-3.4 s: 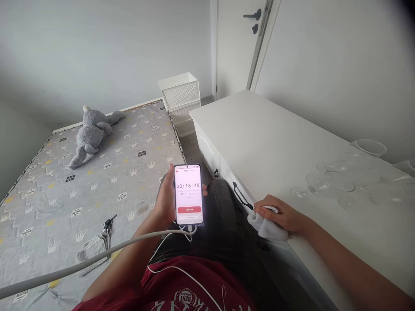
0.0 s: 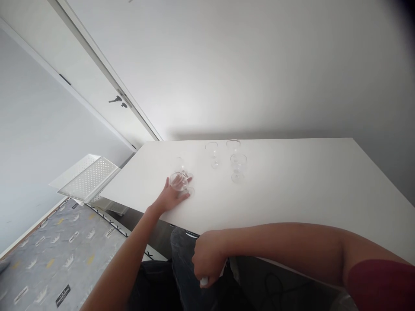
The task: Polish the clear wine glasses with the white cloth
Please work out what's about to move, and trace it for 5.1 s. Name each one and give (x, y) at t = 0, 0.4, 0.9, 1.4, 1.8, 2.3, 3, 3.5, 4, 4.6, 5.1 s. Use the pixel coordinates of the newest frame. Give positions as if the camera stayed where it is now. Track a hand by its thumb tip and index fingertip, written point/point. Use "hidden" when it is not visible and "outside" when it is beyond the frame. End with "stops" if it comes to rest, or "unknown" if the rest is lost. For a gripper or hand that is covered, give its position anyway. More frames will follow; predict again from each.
clear wine glass: (180, 184) (161, 172) stops
clear wine glass: (184, 167) (170, 161) stops
clear wine glass: (213, 154) (213, 154) (213, 154) (213, 154) (217, 149) (219, 147) (181, 158) (181, 154) stops
clear wine glass: (233, 150) (233, 150) (233, 150) (233, 150) (233, 150) (232, 149) (191, 156) stops
clear wine glass: (238, 168) (238, 168) (238, 168) (238, 168) (238, 168) (238, 168) (238, 168) (238, 168) (238, 168) (191, 169) (182, 168)
left hand: (189, 193)/(190, 177) (173, 179)/(177, 169) (166, 188)/(165, 178) (227, 187)/(221, 172) (237, 180)/(230, 167) (239, 175)/(239, 164) (207, 174)/(203, 164) (206, 171)/(202, 161) (232, 189)/(232, 176) (206, 191)/(202, 178) (197, 185)/(191, 174)

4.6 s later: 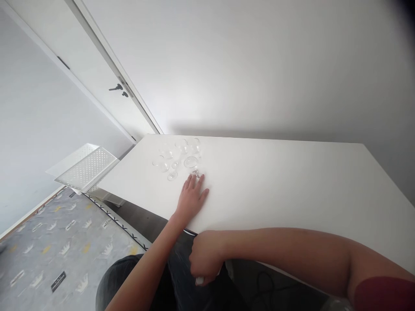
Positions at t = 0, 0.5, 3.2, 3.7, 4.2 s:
white cloth: (200, 281) (202, 277) (196, 245) (197, 228) (245, 169)
clear wine glass: (192, 166) (182, 164) hidden hidden hidden
left hand: (207, 189)/(203, 176) (197, 182)/(192, 171) (177, 193)/(181, 194) (172, 185)/(177, 185) (170, 182)/(175, 185)
right hand: (202, 288)/(209, 275) (203, 287)/(207, 275) (171, 226)/(186, 231) (187, 218)/(189, 209) (261, 166)/(256, 159)

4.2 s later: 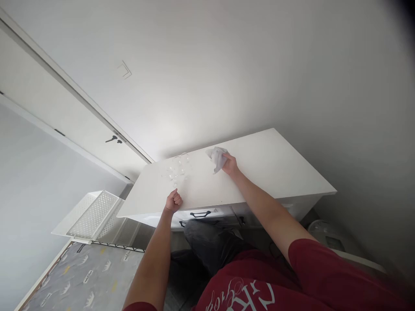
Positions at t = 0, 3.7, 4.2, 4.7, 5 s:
white cloth: (217, 158) hidden (216, 170) (217, 166) (212, 160)
left hand: (177, 187)/(181, 189) (184, 194)/(175, 196) (182, 191)/(174, 197) (162, 183)/(169, 185) (165, 180)/(174, 177)

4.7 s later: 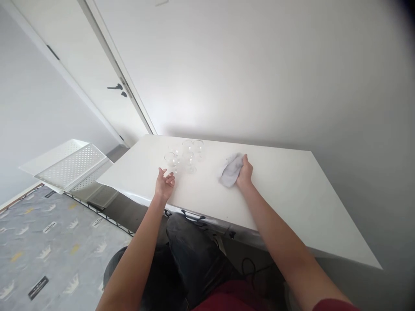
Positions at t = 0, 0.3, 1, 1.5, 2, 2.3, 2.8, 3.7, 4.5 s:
white cloth: (231, 170) (229, 160) (200, 175) (167, 173) (157, 179) stops
clear wine glass: (173, 162) (172, 163) (160, 177) (140, 181) (141, 182) (143, 183) stops
left hand: (161, 166)/(167, 170) (165, 163)/(176, 162) (164, 179)/(166, 170) (151, 180)/(148, 173) (149, 183)/(151, 175) (152, 187)/(152, 178) (152, 185)/(152, 177) (157, 185)/(153, 176) (156, 184)/(154, 175)
right hand: (245, 155)/(240, 159) (244, 154)/(235, 152) (202, 177)/(209, 181) (163, 175)/(165, 178) (152, 186)/(159, 167) (159, 173)/(160, 165) (158, 175)/(159, 166) (159, 172)/(158, 170) (159, 174)/(157, 171)

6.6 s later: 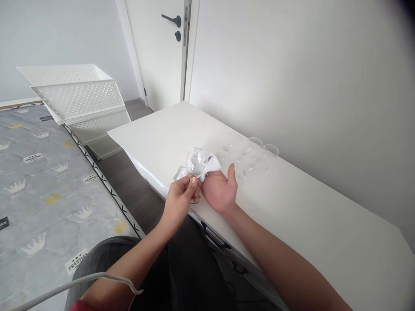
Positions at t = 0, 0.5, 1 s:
white cloth: (204, 166) (210, 178) (210, 172)
clear wine glass: (196, 168) (205, 185) (207, 182)
left hand: (200, 175)/(200, 189) (204, 191)/(193, 204) (209, 185)/(204, 200)
right hand: (229, 161)/(202, 163) (215, 179)/(209, 171) (212, 174)/(206, 187)

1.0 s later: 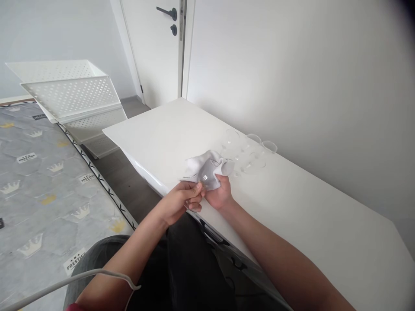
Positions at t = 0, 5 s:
white cloth: (207, 169) (207, 181)
clear wine glass: (205, 180) (188, 173)
left hand: (207, 183)/(202, 198) (192, 190)/(190, 160)

